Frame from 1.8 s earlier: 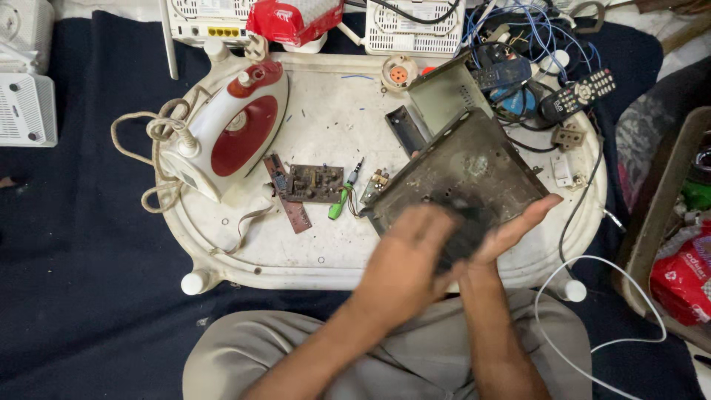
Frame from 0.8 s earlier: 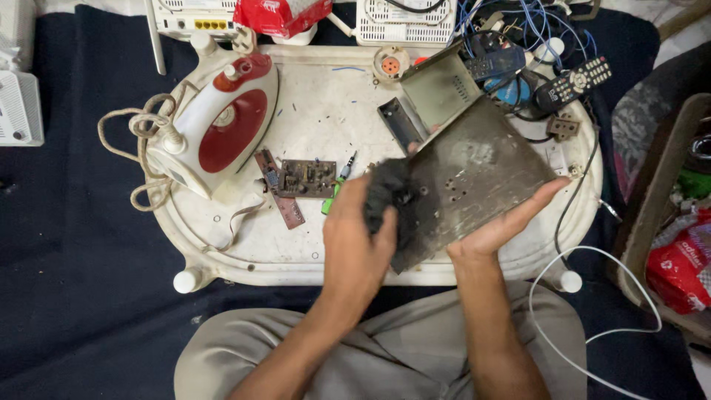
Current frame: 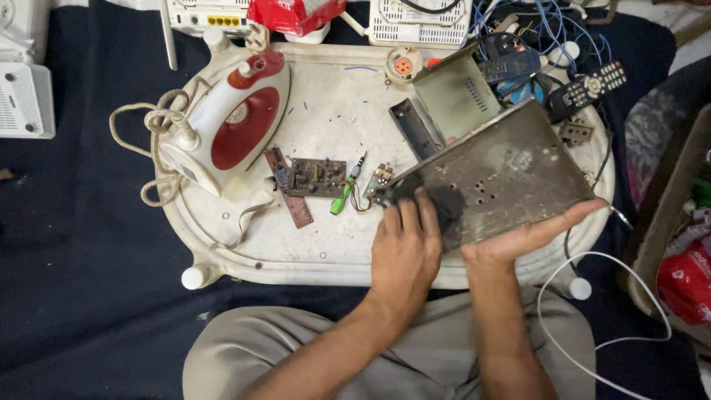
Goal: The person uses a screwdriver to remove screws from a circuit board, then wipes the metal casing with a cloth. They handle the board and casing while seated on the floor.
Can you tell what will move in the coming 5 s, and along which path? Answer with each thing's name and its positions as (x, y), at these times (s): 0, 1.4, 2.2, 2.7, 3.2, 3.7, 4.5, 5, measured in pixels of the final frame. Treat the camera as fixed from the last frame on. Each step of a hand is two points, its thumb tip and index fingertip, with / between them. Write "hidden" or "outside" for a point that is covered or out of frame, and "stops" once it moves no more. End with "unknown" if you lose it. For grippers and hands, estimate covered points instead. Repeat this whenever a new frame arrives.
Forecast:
dark gray metal casing tray: (489, 180) (489, 180) (489, 179) (483, 176) (479, 178) (491, 178) (461, 182) (451, 184)
black wiping cloth: (435, 207) (420, 218) (414, 211) (445, 204) (455, 242) (445, 236) (439, 230) (434, 226)
left hand: (419, 228)/(413, 187) (412, 218)/(414, 192) (414, 226)/(412, 192) (443, 234)/(443, 199) (456, 262)/(453, 227) (436, 239)/(438, 208) (436, 261)/(438, 241) (435, 255)/(435, 227)
right hand: (598, 208)/(552, 151) (596, 211)/(547, 150) (593, 211)/(540, 151) (587, 206)/(542, 149) (556, 215)/(582, 183) (588, 205)/(548, 151) (562, 192)/(513, 144) (543, 196)/(499, 153)

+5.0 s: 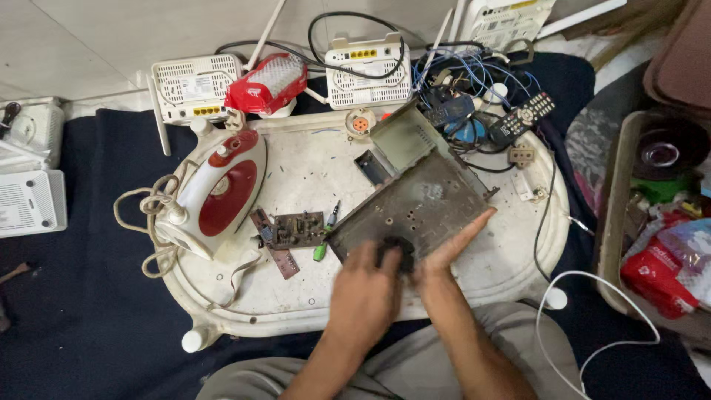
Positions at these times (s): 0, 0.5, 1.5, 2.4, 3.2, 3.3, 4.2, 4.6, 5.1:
dark gray metal casing tray: (414, 216) (417, 212) (386, 211) (380, 216) (411, 196) (406, 199) (392, 205) (385, 208) (402, 202)
black wiping cloth: (394, 253) (355, 267) (351, 234) (345, 224) (382, 265) (377, 268) (325, 255) (353, 233) (363, 251)
left hand: (399, 280)/(395, 255) (353, 267)/(345, 246) (359, 272)/(356, 232) (344, 253)/(348, 229) (386, 276)/(372, 261) (383, 272)/(365, 265) (308, 227)/(288, 217) (357, 254)/(358, 221) (370, 272)/(364, 240)
right hand: (492, 215)/(452, 184) (500, 209)/(452, 169) (389, 237)/(381, 222) (380, 242)/(370, 238) (398, 221)/(391, 219) (397, 225)/(392, 218) (389, 231)/(382, 221) (382, 233)/(387, 213) (393, 226)/(391, 216)

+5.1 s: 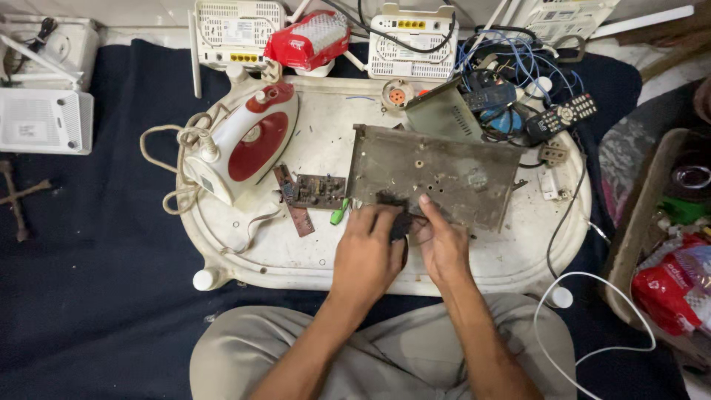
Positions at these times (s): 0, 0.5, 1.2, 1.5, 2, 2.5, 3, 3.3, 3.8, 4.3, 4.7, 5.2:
dark gray metal casing tray: (435, 178) (438, 177) (436, 176) (431, 179) (426, 180) (431, 181) (454, 177) (456, 183) (466, 183) (471, 178) (449, 187) (433, 192)
black wiping cloth: (394, 217) (389, 219) (392, 208) (424, 213) (434, 218) (417, 212) (398, 213) (409, 196) (406, 201) (419, 230) (384, 196) (368, 178)
left hand: (398, 239)/(398, 205) (389, 221)/(374, 191) (402, 231)/(395, 193) (419, 247)/(430, 210) (428, 245)/(438, 206) (418, 243)/(422, 210) (400, 234)/(394, 197) (406, 226)/(416, 190) (397, 224)/(387, 183) (410, 231)/(392, 234) (370, 197)/(374, 171) (374, 203)/(359, 178)
right hand: (423, 200)/(422, 190) (430, 201)/(426, 187) (466, 190)/(431, 175) (462, 188)/(427, 182) (470, 190)/(423, 191) (473, 191)/(429, 181) (452, 189)/(432, 177) (449, 193)/(438, 181) (458, 192)/(448, 179) (461, 190)/(448, 179) (439, 197)/(432, 184) (425, 203)/(423, 184)

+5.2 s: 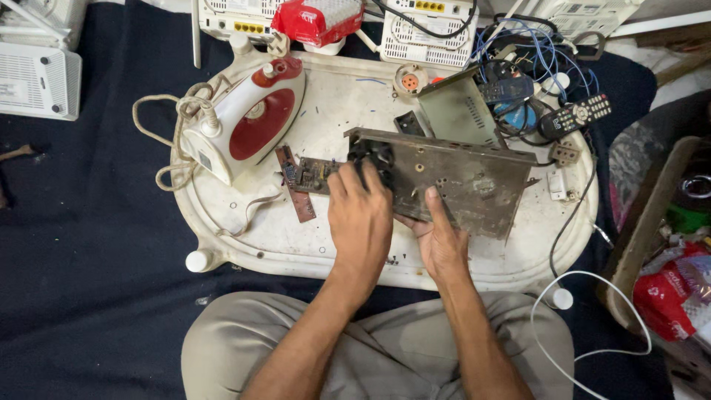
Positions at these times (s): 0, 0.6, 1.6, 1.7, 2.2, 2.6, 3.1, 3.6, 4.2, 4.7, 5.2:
dark gray metal casing tray: (439, 182) (457, 178) (462, 177) (464, 176) (474, 174) (481, 171) (461, 169) (442, 171) (419, 170) (393, 177) (403, 173)
black wiping cloth: (372, 163) (393, 185) (390, 195) (391, 193) (398, 181) (411, 205) (440, 204) (432, 201) (425, 203) (451, 203) (447, 198)
left hand: (377, 190)/(363, 163) (404, 196)/(390, 189) (400, 206)/(386, 197) (405, 205)/(389, 195) (399, 205)/(397, 174) (420, 214)/(409, 190) (431, 231)/(441, 200) (430, 229)/(432, 200) (421, 226)/(423, 210) (438, 235)/(453, 207) (441, 221)/(441, 188)
right hand: (430, 193)/(428, 173) (446, 189)/(448, 171) (453, 187)/(460, 173) (453, 185)/(458, 172) (462, 183)/(467, 168) (466, 182)/(471, 170) (458, 178)/(451, 174) (477, 189)/(449, 176) (522, 188)/(457, 159) (479, 194)/(450, 190) (483, 185)/(448, 172)

